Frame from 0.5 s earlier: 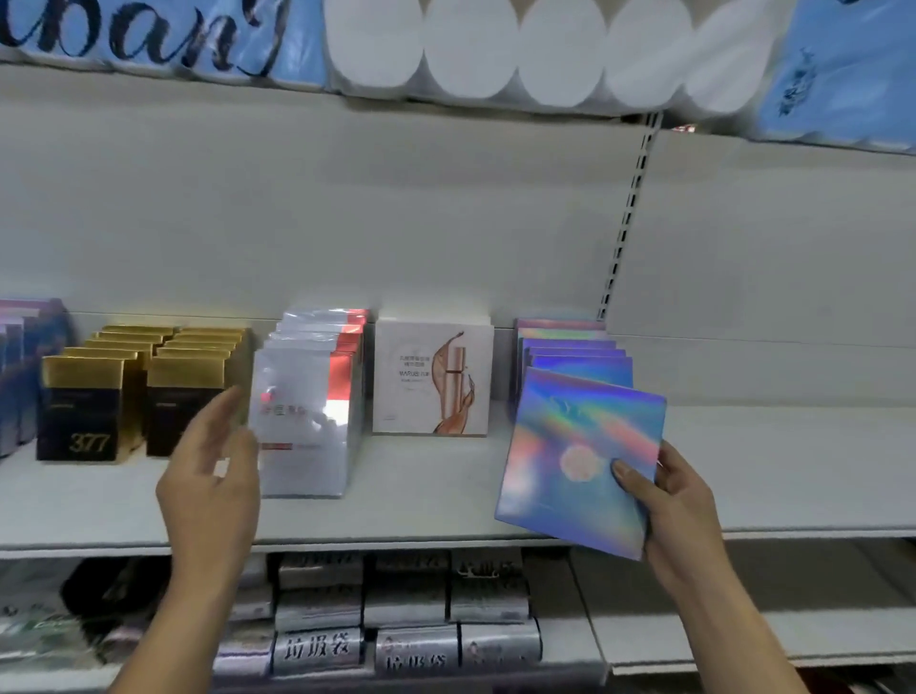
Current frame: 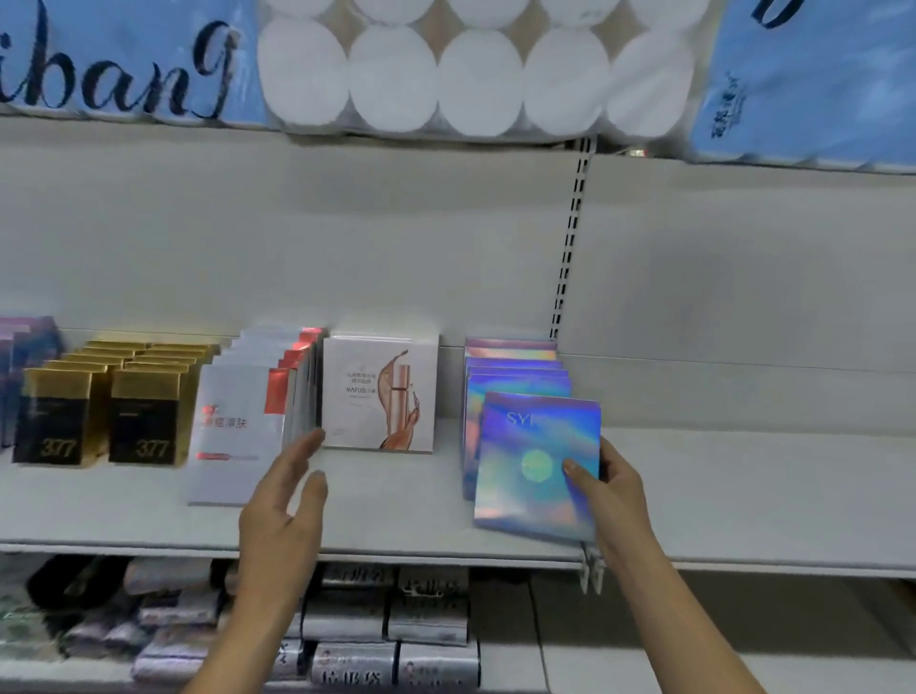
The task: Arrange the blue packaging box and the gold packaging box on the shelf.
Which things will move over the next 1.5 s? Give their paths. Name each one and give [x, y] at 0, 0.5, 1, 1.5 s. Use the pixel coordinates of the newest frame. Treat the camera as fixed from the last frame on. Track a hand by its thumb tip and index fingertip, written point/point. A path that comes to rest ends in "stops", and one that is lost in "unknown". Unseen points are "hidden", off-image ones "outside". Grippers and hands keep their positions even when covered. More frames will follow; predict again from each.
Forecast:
iridescent blue packaging box: [537, 467] [519, 453] stops
left hand: [319, 473]/[322, 429] [308, 483]/[315, 433] [309, 482]/[317, 437] [300, 479]/[301, 436]
right hand: [562, 466]/[568, 440] [547, 452]/[568, 418] [545, 451]/[558, 424] [555, 450]/[574, 421]

